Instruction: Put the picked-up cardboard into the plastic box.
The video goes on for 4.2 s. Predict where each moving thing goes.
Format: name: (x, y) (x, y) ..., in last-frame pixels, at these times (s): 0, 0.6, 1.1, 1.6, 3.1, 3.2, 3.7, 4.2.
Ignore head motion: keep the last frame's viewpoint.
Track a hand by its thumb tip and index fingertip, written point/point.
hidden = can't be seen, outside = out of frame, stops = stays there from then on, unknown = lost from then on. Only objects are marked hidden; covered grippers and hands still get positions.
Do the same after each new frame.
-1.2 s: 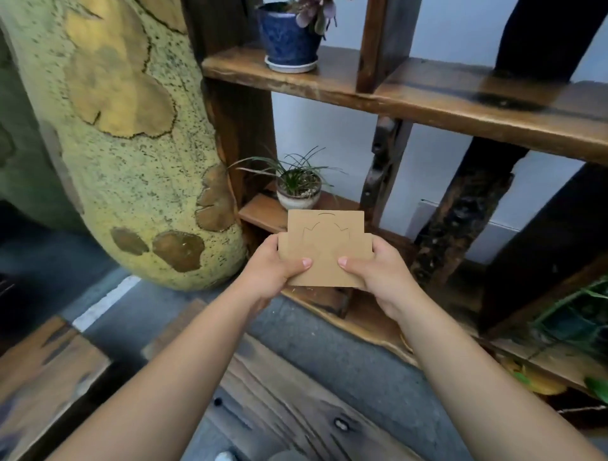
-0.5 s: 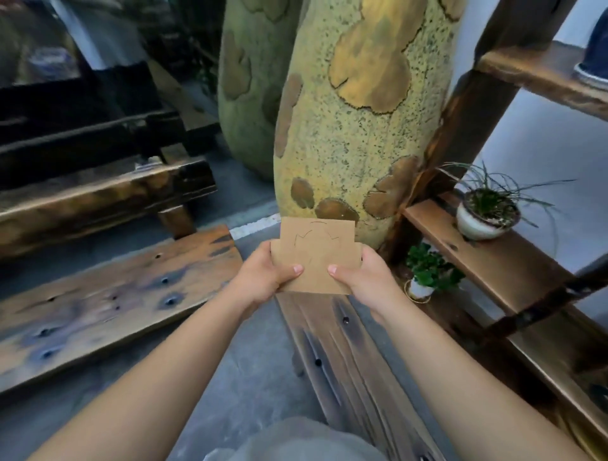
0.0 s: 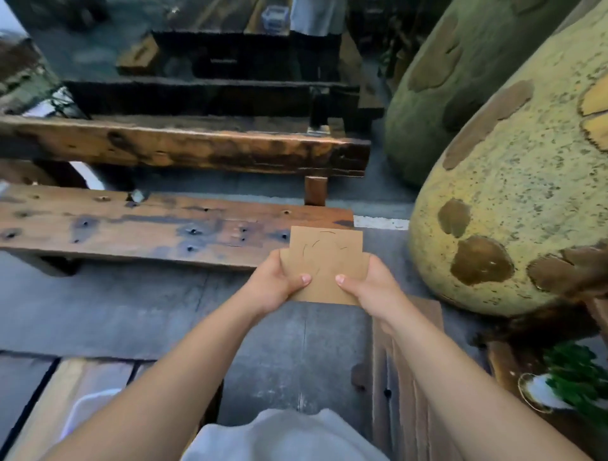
brown cardboard piece: (325, 265) (134, 373) outside outside outside outside outside outside
left hand: (310, 275)/(295, 257) (129, 396)/(103, 402) outside outside outside outside outside outside
right hand: (335, 278)/(345, 261) (154, 365)/(157, 337) outside/(87, 444) outside/(115, 446) outside outside outside/(90, 460) outside

